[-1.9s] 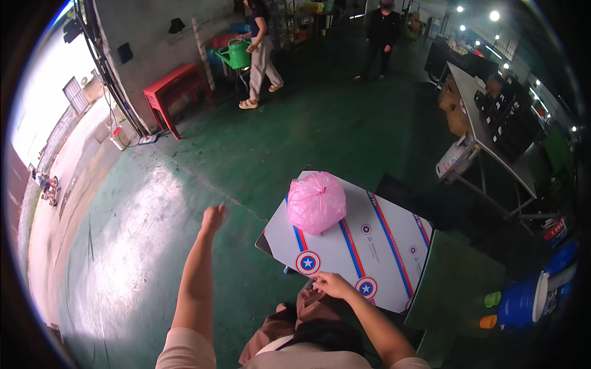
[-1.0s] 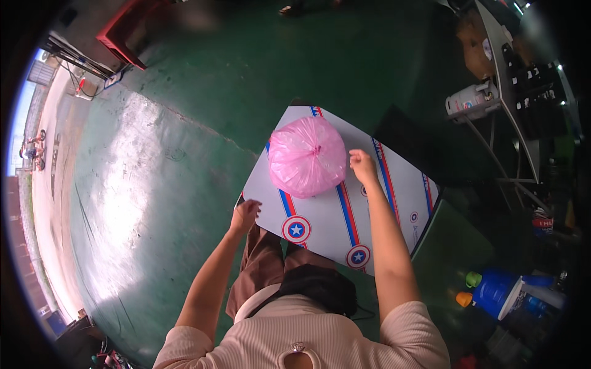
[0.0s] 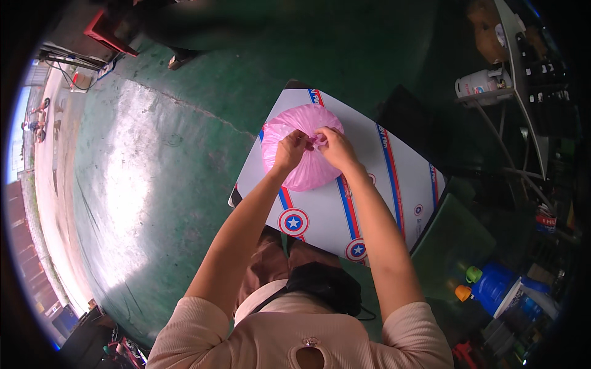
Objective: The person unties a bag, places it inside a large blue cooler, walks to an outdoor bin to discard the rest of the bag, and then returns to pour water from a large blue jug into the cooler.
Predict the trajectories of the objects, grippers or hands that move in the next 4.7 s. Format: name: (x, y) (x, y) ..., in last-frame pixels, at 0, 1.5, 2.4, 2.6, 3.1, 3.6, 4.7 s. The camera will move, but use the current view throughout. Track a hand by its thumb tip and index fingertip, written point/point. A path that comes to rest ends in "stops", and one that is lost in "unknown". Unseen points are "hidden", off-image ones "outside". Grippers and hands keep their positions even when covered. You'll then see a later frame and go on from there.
left hand: (305, 137)/(306, 140) (308, 137)/(307, 136) (313, 143)/(312, 138) (318, 143)/(315, 137) (313, 147)/(311, 147) (309, 153)/(308, 156) (309, 151)/(311, 145)
right hand: (320, 140)/(319, 134) (320, 153)/(324, 142) (319, 141)/(319, 138) stops

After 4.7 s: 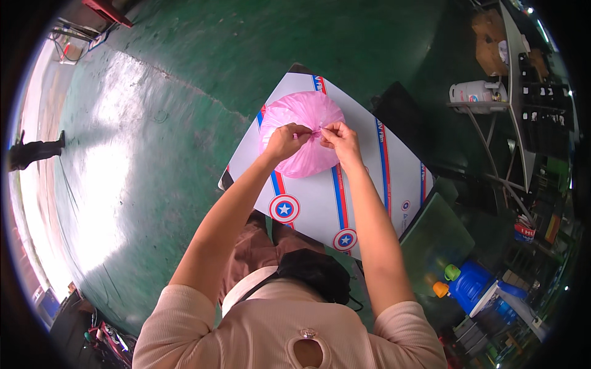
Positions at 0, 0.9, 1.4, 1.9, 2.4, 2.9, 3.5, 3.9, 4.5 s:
right hand: (323, 130)/(324, 130) (325, 153)/(322, 148) (318, 144)/(321, 142) (317, 142)/(321, 141) (321, 144)/(321, 146) (322, 141)/(319, 143) (316, 140)/(320, 140) (315, 140)/(320, 140) (317, 141)/(320, 148)

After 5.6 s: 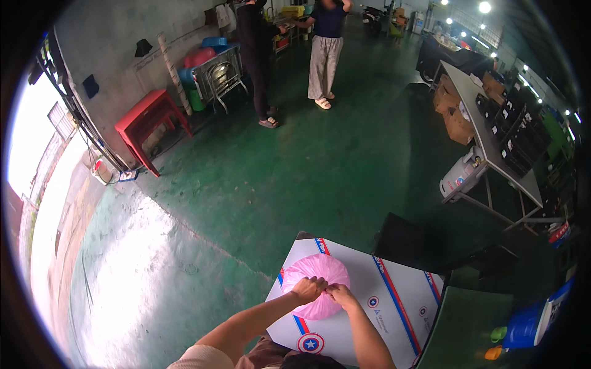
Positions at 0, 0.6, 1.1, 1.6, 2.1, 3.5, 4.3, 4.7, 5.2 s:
pink plastic bag: (316, 286) (316, 286) (316, 286) (318, 285) (313, 288) hidden hidden hidden (540, 317)
left hand: (321, 291)/(322, 285) (321, 288)/(321, 281) (324, 286)/(322, 283) (314, 290)/(318, 287) (262, 323)/(261, 318) unknown

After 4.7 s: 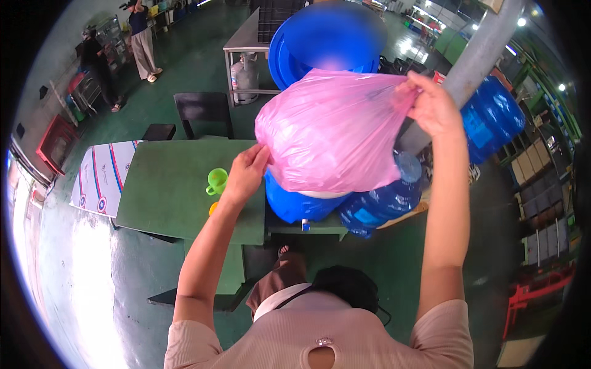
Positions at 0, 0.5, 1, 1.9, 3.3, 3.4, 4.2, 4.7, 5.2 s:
pink plastic bag: (331, 131) (314, 150) (307, 171) (330, 128) (324, 149) (328, 165) (327, 159) (221, 102) hidden
left hand: (267, 148)/(270, 162) (275, 156)/(273, 164) (290, 152)/(287, 160) (293, 119)/(293, 117) (281, 206)/(279, 200) (271, 231)/(271, 225) outside outside outside
right hand: (413, 75)/(410, 82) (340, 119)/(340, 125) (319, 159)/(316, 159) (357, 96)/(353, 97) (330, 124)/(318, 121) (329, 141)/(318, 143) (332, 163)/(335, 155) (220, 133)/(235, 119) (30, 257)/(30, 251)

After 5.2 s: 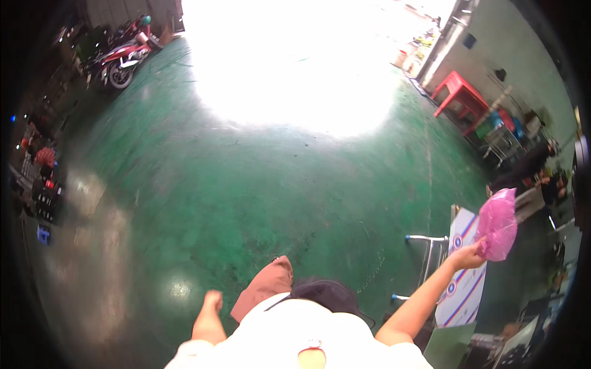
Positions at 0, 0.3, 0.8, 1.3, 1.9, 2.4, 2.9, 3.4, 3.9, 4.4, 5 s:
pink plastic bag: (497, 225) (435, 147) (339, 39) (330, 37) (277, 26) (296, 43) (245, 16) (264, 23) (212, 7) (208, 5) (201, 8)
left hand: (220, 301)/(219, 305) (269, 137)/(272, 137) (219, 192)/(220, 196) (258, 42)/(258, 43) (218, 99)/(219, 103) (234, 16)/(235, 16) (219, 53)/(220, 54) (219, 9)/(220, 9) (210, 7)/(212, 10) (209, 8)/(209, 7) (196, 5)/(196, 4)
right hand: (485, 237)/(489, 240) (430, 161)/(434, 164) (339, 49)/(344, 45) (327, 41)/(332, 39) (282, 28)/(283, 27) (296, 41)/(300, 42) (250, 14)/(250, 14) (262, 23)/(264, 24) (215, 7)/(214, 7) (211, 4)/(209, 2) (202, 7)/(202, 7)

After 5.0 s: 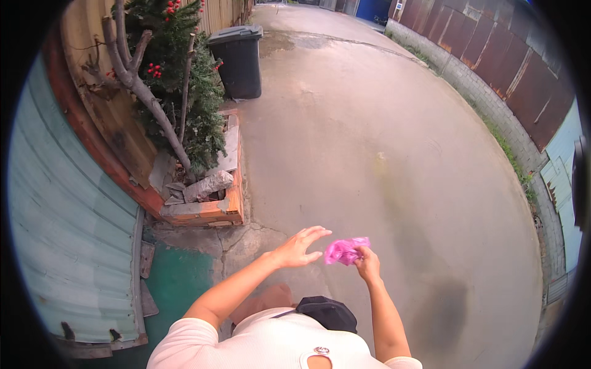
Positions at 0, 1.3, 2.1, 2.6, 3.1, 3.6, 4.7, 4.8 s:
pink plastic bag: (345, 251) (344, 127) (316, 47) (263, 27) hidden hidden hidden hidden
dark grey wheelie bin lid: (235, 34) (235, 34) (245, 29) (247, 21) (254, 30) hidden hidden hidden
left hand: (319, 253)/(329, 233) (266, 66)/(265, 64) (250, 39)/(251, 37) (244, 23)/(245, 22) (253, 36)/(256, 32) (297, 92)/(296, 94) (357, 287)/(352, 289) (361, 259)/(359, 257)
right hand: (355, 259)/(357, 248) (345, 127)/(347, 128) (316, 47)/(318, 47) (270, 29)/(275, 30) (313, 71)/(316, 71) (271, 126)/(272, 133) (217, 292)/(219, 294) (215, 334)/(216, 337)

